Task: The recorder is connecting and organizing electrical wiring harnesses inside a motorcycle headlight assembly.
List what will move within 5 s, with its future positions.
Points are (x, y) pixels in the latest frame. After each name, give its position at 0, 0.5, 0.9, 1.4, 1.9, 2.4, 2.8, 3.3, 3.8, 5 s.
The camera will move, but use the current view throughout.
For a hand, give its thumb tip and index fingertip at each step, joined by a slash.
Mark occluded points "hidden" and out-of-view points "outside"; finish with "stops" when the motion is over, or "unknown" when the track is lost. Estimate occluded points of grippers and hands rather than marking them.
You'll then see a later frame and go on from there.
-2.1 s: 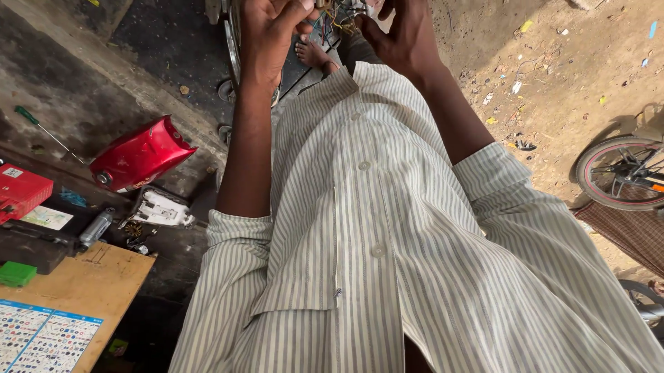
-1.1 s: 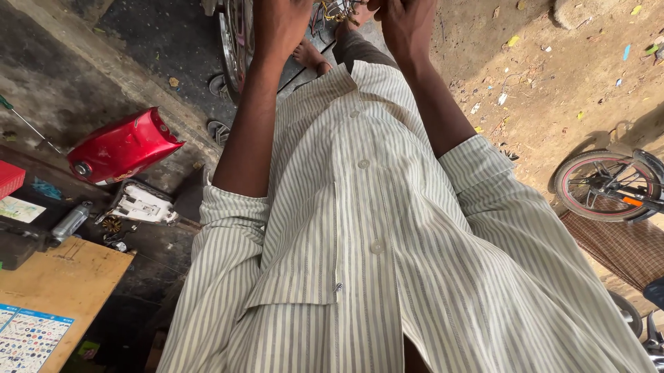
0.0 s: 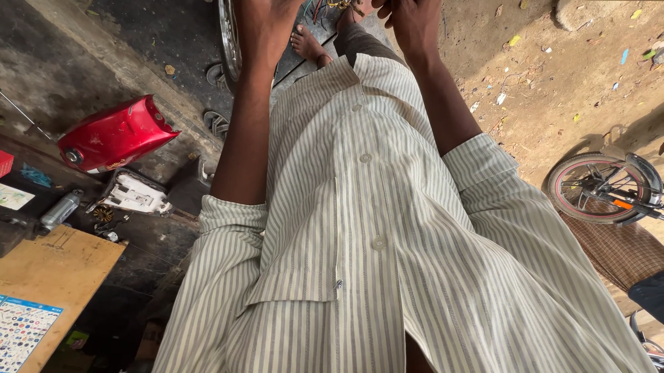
bundle of multicolored wires with connectors: (330, 5) (328, 9) (330, 8) (340, 6) (332, 14) outside outside outside outside outside
right hand: outside outside outside outside outside/(381, 9) outside outside (363, 1)/(372, 23) (365, 14)/(360, 9) (341, 12)/(333, 5)

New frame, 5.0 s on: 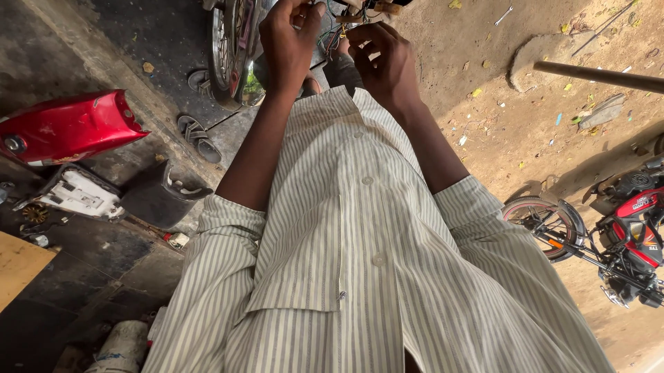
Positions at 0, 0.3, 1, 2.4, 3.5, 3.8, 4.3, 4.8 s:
bundle of multicolored wires with connectors: (348, 15) (345, 23) (337, 24) (351, 26) (357, 12) (355, 8) (349, 3) (344, 9)
left hand: (325, 10)/(312, 0) (310, 10)/(308, 17) (320, 16)/(310, 27) (334, 4)/(326, 5) outside outside/(341, 3) outside outside
right hand: (357, 44)/(351, 36) (352, 69)/(352, 66) (346, 46)/(354, 40) (359, 53)/(389, 21) (362, 52)/(363, 39) (363, 37)/(378, 20) (377, 2)/(365, 15) (373, 11)/(352, 16)

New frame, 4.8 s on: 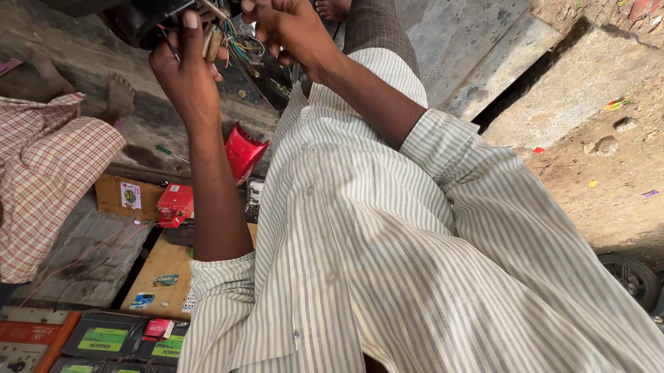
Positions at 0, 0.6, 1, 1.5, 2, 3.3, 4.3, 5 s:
bundle of multicolored wires with connectors: (224, 37) (227, 38) (224, 20) (229, 22) (224, 26) (236, 20) (262, 35) (263, 33)
left hand: (188, 15)/(210, 39) (192, 15)/(210, 43) (199, 20)/(206, 35) (223, 11)/outside (230, 26)/(198, 4) (233, 23)/(205, 1) outside (243, 2)/outside
right hand: (250, 6)/(248, 22) outside/(270, 33) (255, 11)/(269, 39) (251, 32)/(268, 39) (246, 25)/(240, 8) outside (245, 14)/(237, 5) (248, 11)/(245, 15)

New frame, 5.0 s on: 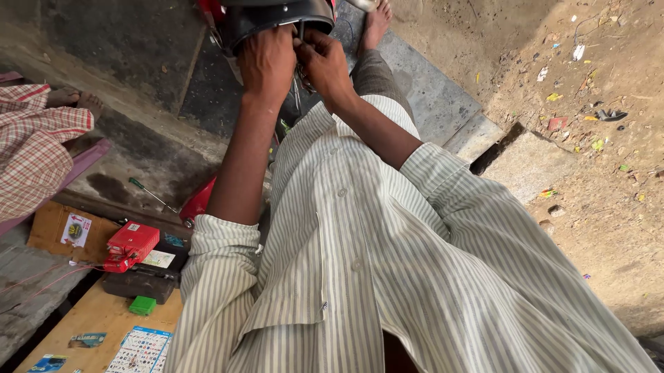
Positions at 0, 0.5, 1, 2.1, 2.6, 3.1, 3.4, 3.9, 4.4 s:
bundle of multicolored wires with connectors: (299, 60) (306, 59) (297, 56) (292, 62) (285, 56) (295, 61) (289, 54) (287, 47) (292, 44)
left hand: (289, 36)/(285, 30) (290, 33)/(289, 23) (269, 33)/(264, 25) (261, 60)/(254, 57) (243, 56)/(253, 57) (265, 50)/(263, 52) (266, 48)/(260, 50) (258, 45)/(254, 42) (262, 44)/(264, 35)
right hand: (295, 40)/(289, 44) (303, 47)/(300, 48) (293, 45)/(296, 18) (305, 26)/(302, 16) (303, 32)/(305, 21) (301, 43)/(303, 35) (304, 29)/(305, 26) (316, 32)/(303, 20) (323, 30)/(315, 30)

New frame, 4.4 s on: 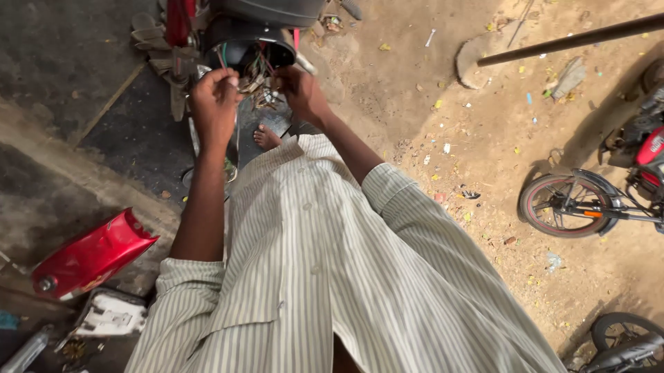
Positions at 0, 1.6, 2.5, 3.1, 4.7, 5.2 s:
bundle of multicolored wires with connectors: (259, 83) (254, 85) (257, 90) (244, 84) (259, 69) (253, 69)
left hand: (236, 77)/(237, 72) (251, 92)/(248, 88) (228, 80)/(221, 81) (212, 73)/(215, 70) (225, 63)/(229, 68) (235, 72)/(236, 66)
right hand: (284, 77)/(277, 77) (277, 83)/(272, 80) (272, 78)/(269, 80) (261, 69)/(256, 71) (275, 62)/(277, 60) (270, 68)/(272, 60)

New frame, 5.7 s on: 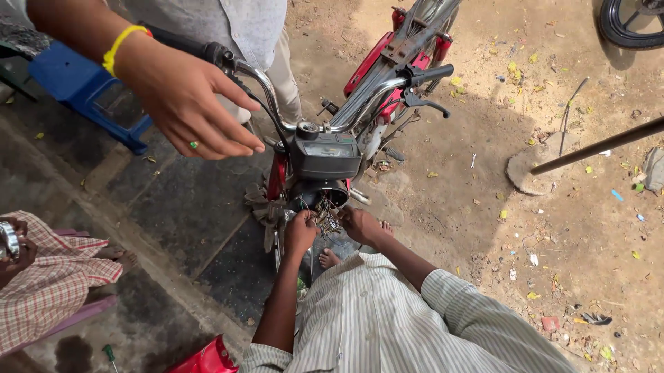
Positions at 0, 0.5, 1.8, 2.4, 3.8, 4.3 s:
left hand: (313, 219)/(313, 214) (316, 228)/(313, 218) (317, 230)/(314, 223) (322, 234)/(317, 221) (318, 220)/(325, 216) (317, 208)/(319, 205)
right hand: (341, 221)/(341, 215) (342, 223)/(339, 219) (339, 227)/(339, 222) (343, 227)/(342, 222) (328, 221)/(323, 213) unknown

